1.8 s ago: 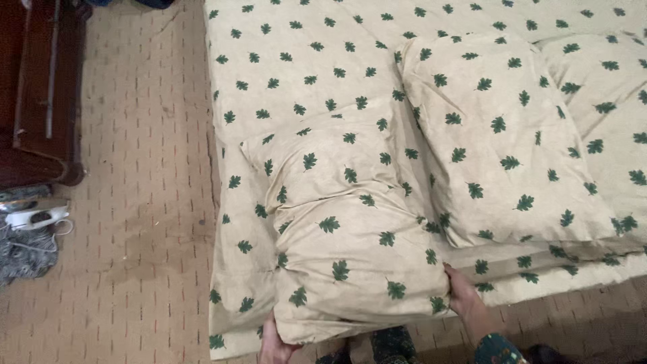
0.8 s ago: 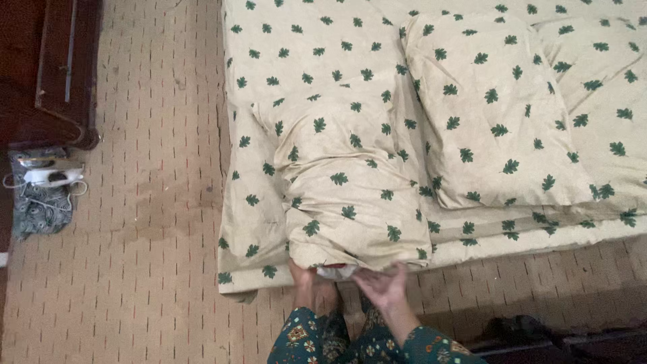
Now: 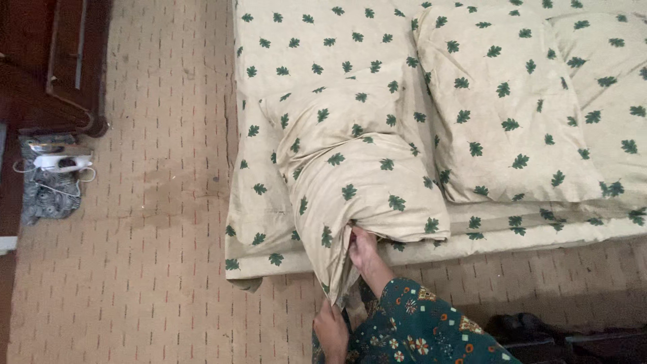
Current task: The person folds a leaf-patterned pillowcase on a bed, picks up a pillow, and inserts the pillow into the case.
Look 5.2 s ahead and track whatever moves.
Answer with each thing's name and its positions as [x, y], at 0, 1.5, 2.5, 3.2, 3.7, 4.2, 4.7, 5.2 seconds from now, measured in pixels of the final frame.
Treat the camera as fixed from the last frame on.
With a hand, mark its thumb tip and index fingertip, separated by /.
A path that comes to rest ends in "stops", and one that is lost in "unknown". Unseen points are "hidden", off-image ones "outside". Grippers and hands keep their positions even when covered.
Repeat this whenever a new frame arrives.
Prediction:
pillow in beige leaf-patterned pillowcase: [352, 177] [353, 179] [351, 190] [354, 204] [363, 200] [362, 198] [358, 203] [355, 205]
left hand: [333, 304]/[330, 299] [340, 288]/[334, 274] [315, 288]/[316, 286] [309, 269]/[310, 270] [320, 277]/[323, 274] [321, 272]/[325, 270] [316, 282]/[316, 284] [294, 218]/[284, 224]
right hand: [352, 224]/[348, 220] [436, 254]/[453, 255] [430, 273]/[429, 269] [437, 260]/[424, 260] [447, 267]/[427, 257] [432, 254]/[416, 250] [437, 258]/[431, 257] [440, 216]/[443, 219]

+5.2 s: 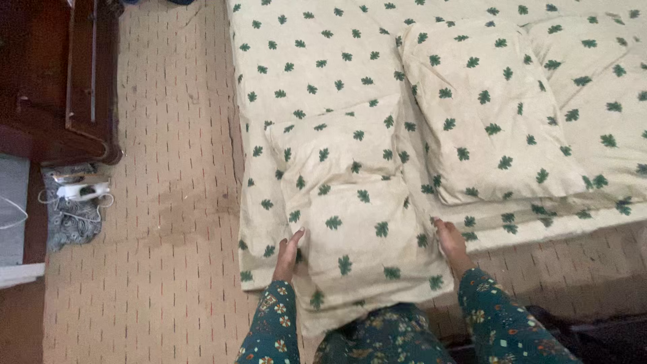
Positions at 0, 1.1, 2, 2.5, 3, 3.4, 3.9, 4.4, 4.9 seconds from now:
pillow in beige leaf-patterned pillowcase: [356, 214] [347, 203] [343, 176] [319, 157] [293, 158] [236, 162] [149, 189] [66, 218] outside
left hand: [300, 230]/[290, 237] [302, 190]/[295, 193] [284, 150]/[280, 147] [250, 130]/[248, 131] [212, 146]/[212, 147] [146, 178]/[149, 179] [51, 246]/[57, 249] outside outside
right hand: [437, 219]/[441, 222] [381, 186]/[388, 178] [374, 133]/[382, 123] [345, 104]/[345, 92] [304, 98]/[303, 86] [223, 99]/[218, 88] [104, 134]/[96, 127] outside outside

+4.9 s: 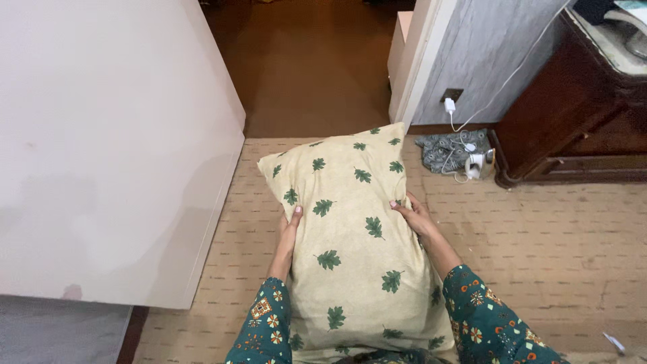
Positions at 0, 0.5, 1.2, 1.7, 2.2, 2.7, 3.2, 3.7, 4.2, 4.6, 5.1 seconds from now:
pillow in beige leaf-patterned pillowcase: [356, 247] [352, 223] [369, 217] [403, 252] [457, 305] [514, 349] outside outside outside outside outside
left hand: [298, 208]/[297, 203] [302, 183]/[299, 181] [335, 165]/[336, 166] [396, 188]/[397, 191] [468, 236]/[466, 237] [540, 280]/[537, 282] outside outside outside outside outside
right hand: [391, 204]/[393, 192] [388, 187]/[390, 180] [415, 194]/[422, 189] [462, 256]/[477, 256] [527, 339]/[541, 345] outside outside outside outside outside outside

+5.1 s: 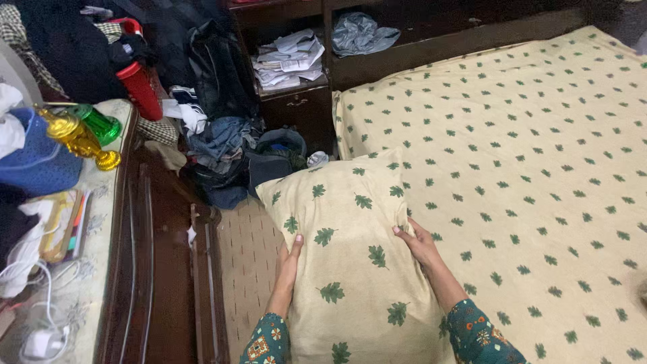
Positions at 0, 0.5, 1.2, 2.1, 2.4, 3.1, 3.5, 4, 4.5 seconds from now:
pillow in beige leaf-patterned pillowcase: [358, 271] [358, 227] [347, 178] [381, 160] [395, 158] [416, 154] [423, 144] [425, 144] [432, 144]
left hand: [298, 236]/[295, 231] [304, 197]/[304, 196] [306, 137]/[307, 140] [368, 112]/[369, 119] [392, 109]/[394, 111] [419, 109]/[417, 104] [425, 102]/[427, 95] [425, 110]/[428, 104] [427, 120]/[413, 106]
right hand: [394, 229]/[395, 217] [391, 188]/[393, 179] [385, 151]/[390, 148] [425, 159]/[436, 160] [440, 168]/[450, 170] [453, 174]/[462, 182] [452, 169]/[459, 177] [449, 168]/[455, 175] [449, 169]/[452, 190]

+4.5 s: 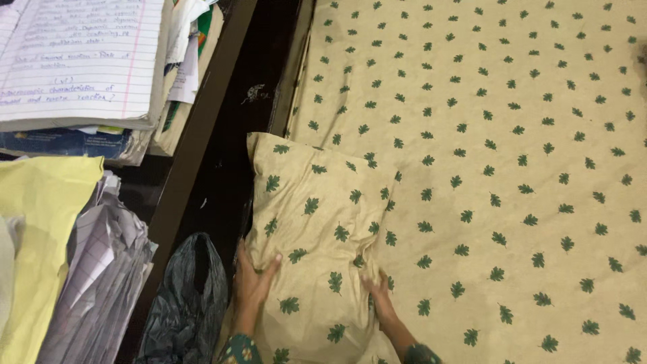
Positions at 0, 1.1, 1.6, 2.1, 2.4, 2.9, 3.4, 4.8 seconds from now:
pillow in beige leaf-patterned pillowcase: [315, 263] [314, 255] [315, 264] [289, 265] [301, 264] [307, 260] [293, 253] [288, 258]
left hand: [281, 255]/[237, 240] [268, 282]/[248, 275] [287, 279]/[268, 296] [244, 299]/[234, 304] [266, 258]/[225, 260] [283, 224]/[264, 220] [277, 211]/[258, 182] [269, 324]/[254, 293]
right hand: [366, 277]/[379, 272] [349, 323]/[376, 297] [342, 304]/[371, 272] [313, 314]/[330, 280] [346, 249]/[364, 249] [339, 244]/[359, 236] [332, 224]/[353, 209] [323, 322]/[337, 302]

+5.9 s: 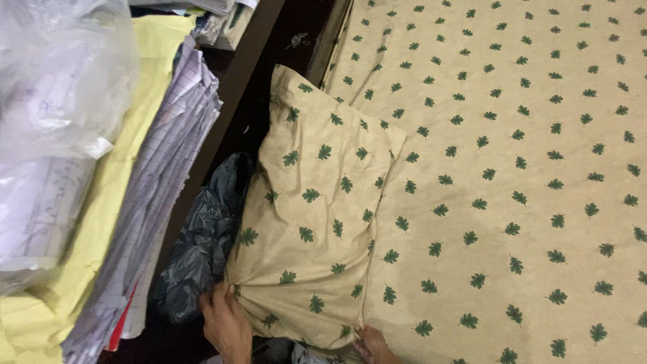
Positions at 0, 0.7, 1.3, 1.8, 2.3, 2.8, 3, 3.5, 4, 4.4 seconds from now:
pillow in beige leaf-patterned pillowcase: [313, 217] [248, 284] [248, 284] [248, 284] [248, 284] [248, 284] [248, 284] [248, 284] hidden hidden
left hand: [230, 291]/[222, 287] [273, 305]/[264, 278] [291, 341]/[275, 305] outside/[281, 324] outside/[375, 363] outside outside outside outside outside
right hand: [354, 322]/[355, 325] [359, 319]/[373, 297] [369, 339]/[394, 305] outside/[420, 346] outside outside outside outside outside outside

